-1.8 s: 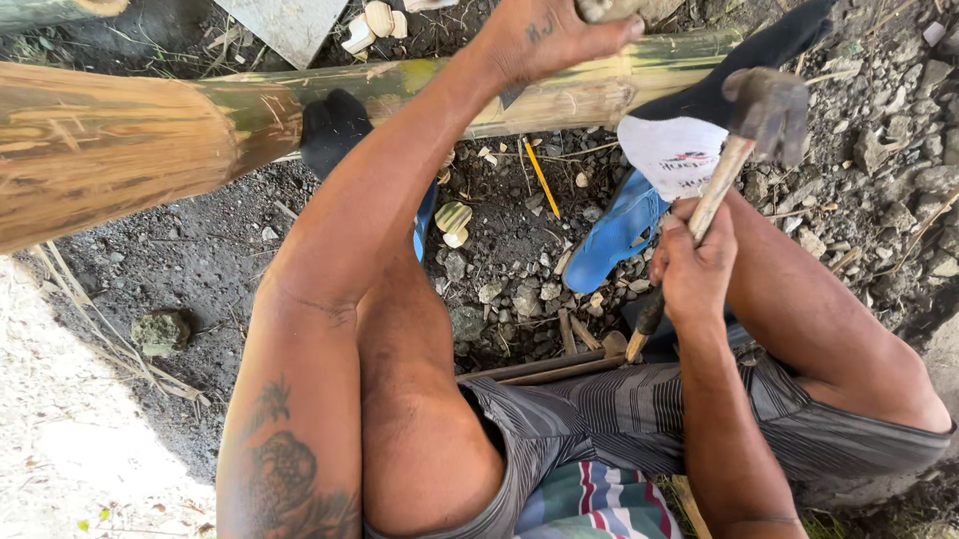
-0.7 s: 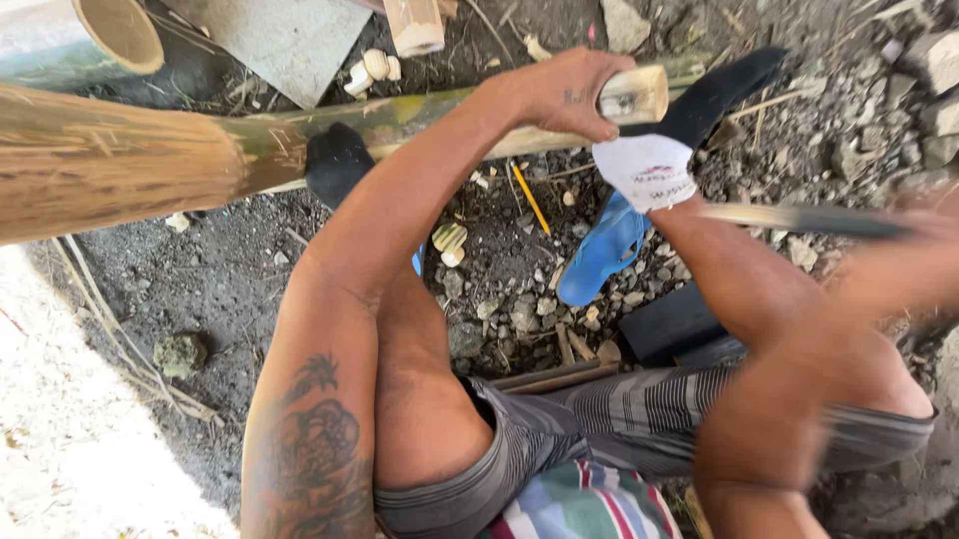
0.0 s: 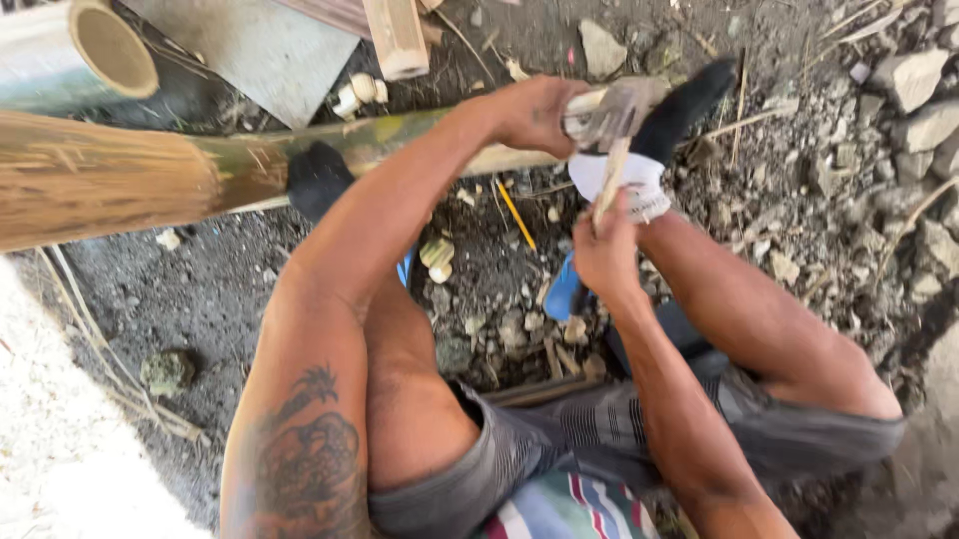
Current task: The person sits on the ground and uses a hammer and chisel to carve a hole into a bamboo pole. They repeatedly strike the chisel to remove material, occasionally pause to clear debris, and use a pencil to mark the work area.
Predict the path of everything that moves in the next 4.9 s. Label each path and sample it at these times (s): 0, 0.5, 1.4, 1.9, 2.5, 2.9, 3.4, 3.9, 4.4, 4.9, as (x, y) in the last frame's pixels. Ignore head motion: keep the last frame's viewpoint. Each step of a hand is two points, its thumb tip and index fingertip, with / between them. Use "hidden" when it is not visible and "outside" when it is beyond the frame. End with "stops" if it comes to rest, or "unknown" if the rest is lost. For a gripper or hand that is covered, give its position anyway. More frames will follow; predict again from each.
claw hammer with wooden handle: (613, 172) (896, 205) (606, 203) (573, 211) (571, 165) (350, 117) (334, 104) (324, 47) (568, 180) (579, 208)
chisel with wooden handle: (581, 115) (582, 113) (426, 108) (315, 105) (351, 86) (352, 117) (337, 107) (331, 94) (330, 84) (459, 46)
left hand: (565, 155)/(593, 114) (566, 152)/(582, 115) (433, 41)/outside (304, 69)/(302, 75) (382, 69)/(373, 69) (382, 99)/(369, 94) (367, 94)/(354, 80) (369, 90)/(364, 83) (365, 67)/(362, 69) (503, 44)/(503, 25)
right hand: (638, 212)/(647, 201) (660, 230)/(670, 222) (576, 235)/(588, 232) (550, 242)/(559, 240) (548, 198)/(555, 197) (422, 134)/(417, 92) (394, 118)/(381, 84) (397, 127)/(387, 94) (559, 205)/(563, 199) (565, 231)/(568, 225)

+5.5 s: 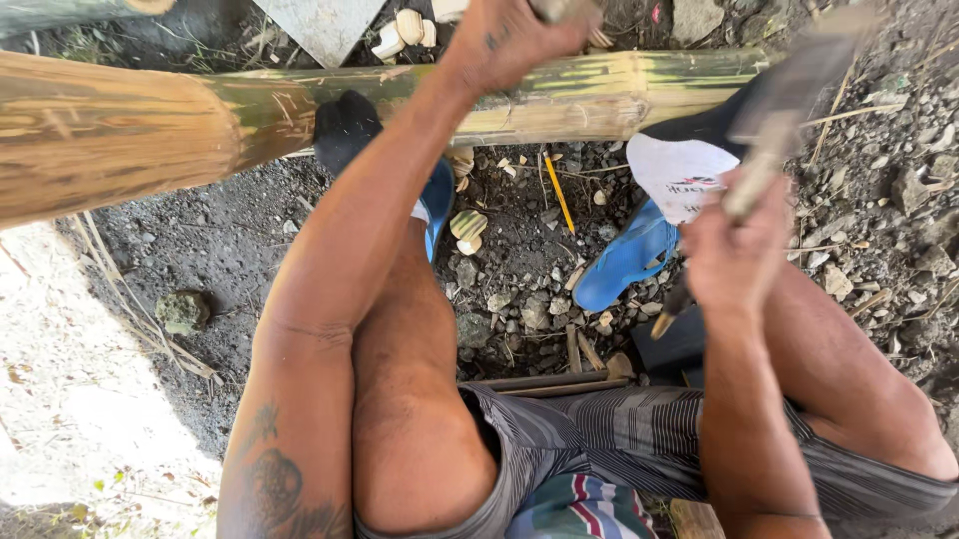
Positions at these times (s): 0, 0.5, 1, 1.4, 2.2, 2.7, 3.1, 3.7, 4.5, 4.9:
claw hammer with wooden handle: (754, 172) (774, 158) (699, 131) (653, 129) (646, 212) (623, 213) (620, 215) (553, 172) (381, 62) (424, 88)
chisel with wooden handle: (551, 15) (598, 58) (612, 53) (603, 60) (479, 36) (369, 80) (363, 84) (391, 51) (410, 55) (414, 69)
left hand: (581, 37)/(581, 19) (608, 108)/(626, 47) (606, 100)/(617, 38) (611, 103)/(626, 59) (457, 26)/outside (386, 52)/(368, 50) (384, 59)/(368, 56) (430, 44)/(400, 24) (433, 54)/(440, 30) (451, 62)/(429, 50)
right hand: (712, 190)/(731, 177) (748, 186)/(756, 167) (731, 165)/(735, 149) (635, 177)/(648, 158) (619, 237)/(625, 233) (599, 239)/(603, 238) (599, 240)/(601, 239) (494, 76)/(480, 75) (449, 121)/(440, 79) (492, 130)/(492, 95)

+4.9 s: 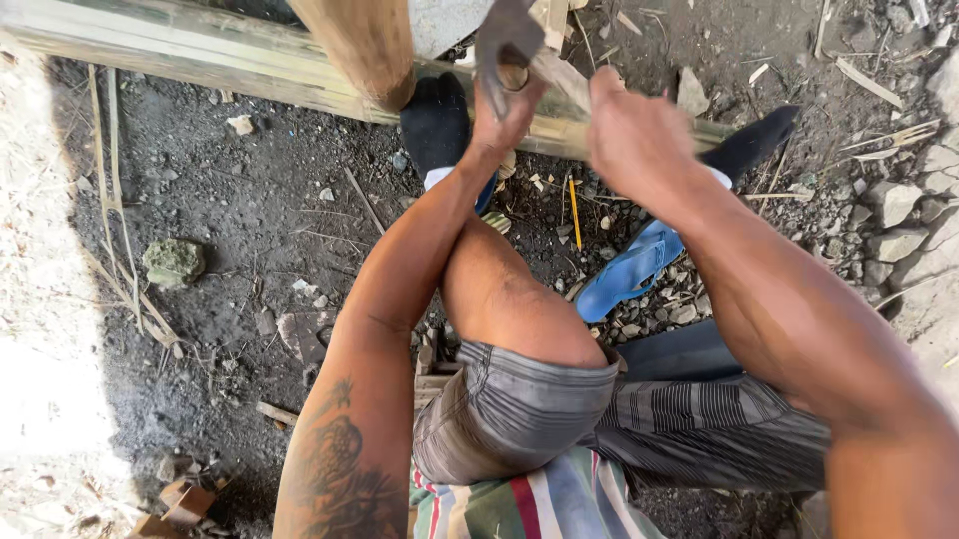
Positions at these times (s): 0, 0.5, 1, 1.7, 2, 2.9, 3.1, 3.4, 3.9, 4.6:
claw hammer with wooden handle: (557, 75) (601, 160) (633, 221) (613, 258) (626, 264) (768, 262) (870, 272) (790, 233) (757, 227) (912, 311)
chisel with wooden handle: (512, 75) (506, 72) (512, 56) (614, 64) (659, 97) (679, 131) (679, 135) (673, 140) (675, 146) (660, 157)
left hand: (543, 78)/(531, 64) (535, 85)/(528, 69) (529, 39)/(523, 31) (647, 89)/(622, 27) (667, 120)/(672, 67) (667, 157)/(701, 119) (675, 173)/(700, 130) (673, 178)/(693, 134) (660, 187)/(692, 147) (640, 187)/(667, 152)
right hand: (602, 116)/(607, 92) (604, 111)/(613, 85) (626, 250)/(629, 243) (600, 281)/(601, 276) (607, 283)/(610, 281) (733, 261)/(744, 254) (848, 237)/(859, 235) (753, 237)/(777, 227) (716, 251)/(731, 245) (782, 241)/(800, 235)

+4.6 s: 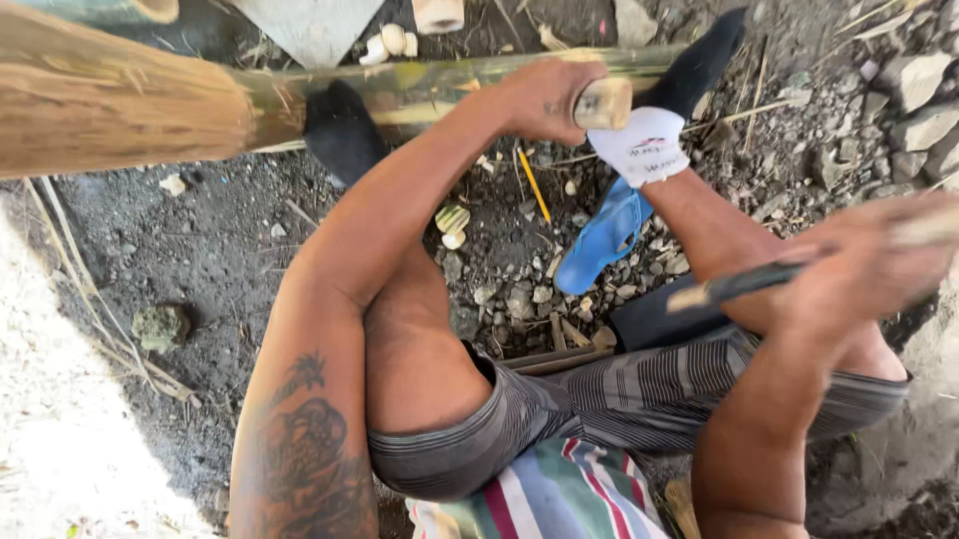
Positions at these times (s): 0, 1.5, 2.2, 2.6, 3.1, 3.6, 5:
claw hammer with wooden handle: (899, 237) (571, 207) (688, 61) (654, 43) (687, 55) outside (660, 48)
chisel with wooden handle: (593, 105) hidden (449, 76) (457, 49) (470, 4) outside (481, 13)
right hand: (731, 179)/(752, 167) (554, 230)/(558, 227) (673, 93)/(671, 70) (648, 3)/outside (568, 8)/(569, 1) outside (650, 79)/(642, 76)

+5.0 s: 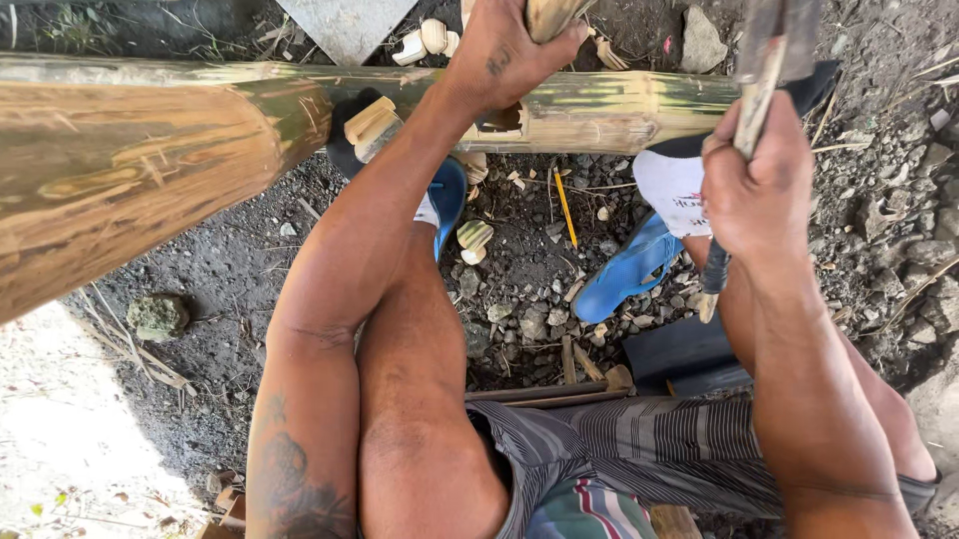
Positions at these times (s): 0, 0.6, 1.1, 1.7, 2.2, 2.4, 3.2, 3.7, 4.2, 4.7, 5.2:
claw hammer with wooden handle: (754, 112) (824, 170) (685, 43) (646, 112) (730, 100) (770, 82) (573, 56) (551, 92) (672, 135) (643, 118) (550, 106)
chisel with wooden handle: (542, 27) (528, 30) (529, 37) (551, 99) (515, 33) (510, 36) (502, 51) (503, 75) (550, 63) (475, 64) (470, 78)
left hand: (576, 38)/(564, 10) (555, 45)/(556, 1) (546, 66)/outside (570, 130)/(571, 63) (555, 47)/(535, 4) (551, 52)/(531, 7) (536, 78)/(520, 35) (547, 83)/(528, 26) (586, 110)/(565, 33) (529, 76)/(494, 31) (519, 99)/(500, 82)
right hand: (733, 142)/(725, 140) (764, 40)/outside (686, 91)/(695, 68) (635, 149)/(649, 139) (695, 101)/(712, 114) (730, 112)/(746, 67) (608, 121)/(625, 96) (578, 145)/(594, 115) (655, 177)/(664, 169) (637, 163)/(653, 151) (583, 162)/(604, 129)

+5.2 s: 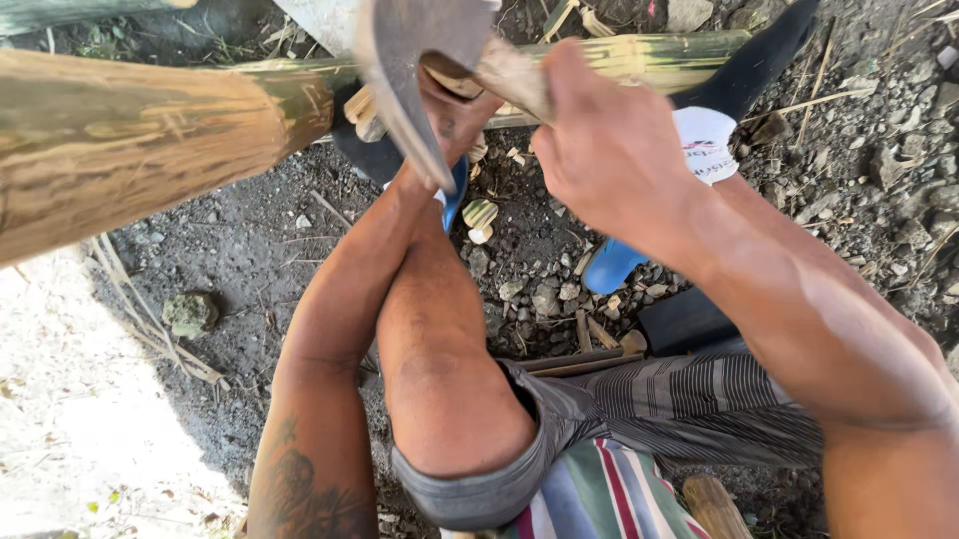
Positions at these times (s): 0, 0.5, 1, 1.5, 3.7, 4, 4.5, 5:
claw hammer with wooden handle: (509, 75) (505, 112) (518, 95) (599, 126) (751, 11) outside (644, 92) (693, 25)
chisel with wooden handle: (450, 78) (473, 103) (497, 94) (517, 86) outside outside (473, 7) (488, 25)
left hand: (497, 92)/(478, 79) (508, 96)/(469, 43) (504, 106)/(480, 75) (514, 112)/(515, 46) outside (515, 52)/(491, 6) outside (529, 27)/(505, 7)
right hand: (547, 125)/(560, 90) (543, 141)/(559, 104) (553, 133)/(568, 96) (605, 174)/(605, 166) outside (602, 89)/(616, 48) (640, 135)/(644, 130) (666, 63)/(681, 37)

